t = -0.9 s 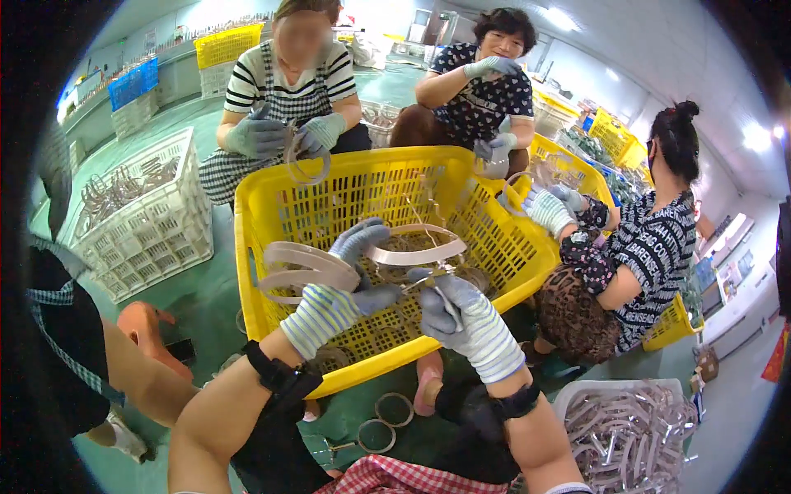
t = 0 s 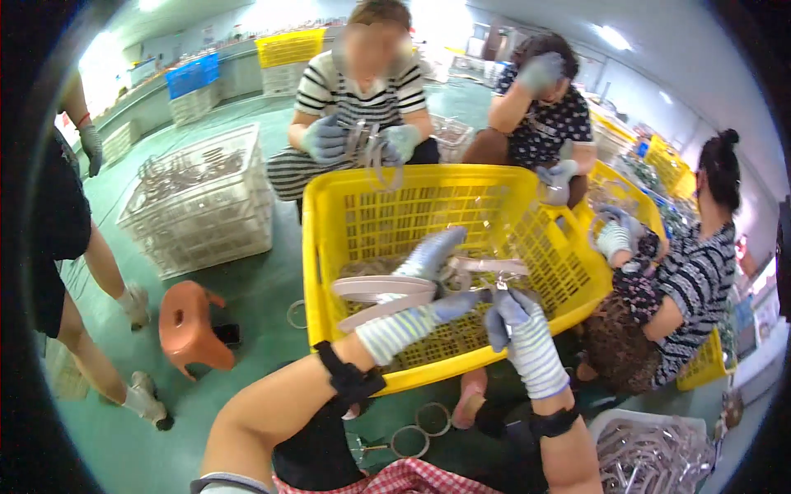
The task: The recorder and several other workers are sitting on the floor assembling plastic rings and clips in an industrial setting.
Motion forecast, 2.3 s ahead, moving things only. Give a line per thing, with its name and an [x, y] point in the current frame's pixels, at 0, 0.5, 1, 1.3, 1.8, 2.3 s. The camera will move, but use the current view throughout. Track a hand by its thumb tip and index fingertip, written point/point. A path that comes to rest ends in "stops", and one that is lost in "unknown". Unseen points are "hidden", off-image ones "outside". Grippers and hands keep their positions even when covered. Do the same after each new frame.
bunch of pale pink rings: [381, 298] [378, 290] [375, 288] [405, 288] [429, 308] [386, 306]
metal clip hanger with wavy wire: [494, 279] [499, 285] [500, 281] [547, 308] [518, 315] [553, 292]
pale pink ring: [487, 267] [490, 266] [492, 272] [542, 288] [509, 315] [488, 284]
left hand: [474, 303]/[459, 236] [470, 308]/[467, 253] [467, 300]/[460, 270] [466, 349]/[475, 338] [470, 366]/[476, 347] [462, 318]/[469, 309]
right hand: [504, 292]/[494, 314] [510, 293]/[482, 310] [506, 295]/[481, 309] [514, 294]/[499, 301] [484, 333]/[467, 313] [540, 269]/[526, 278]

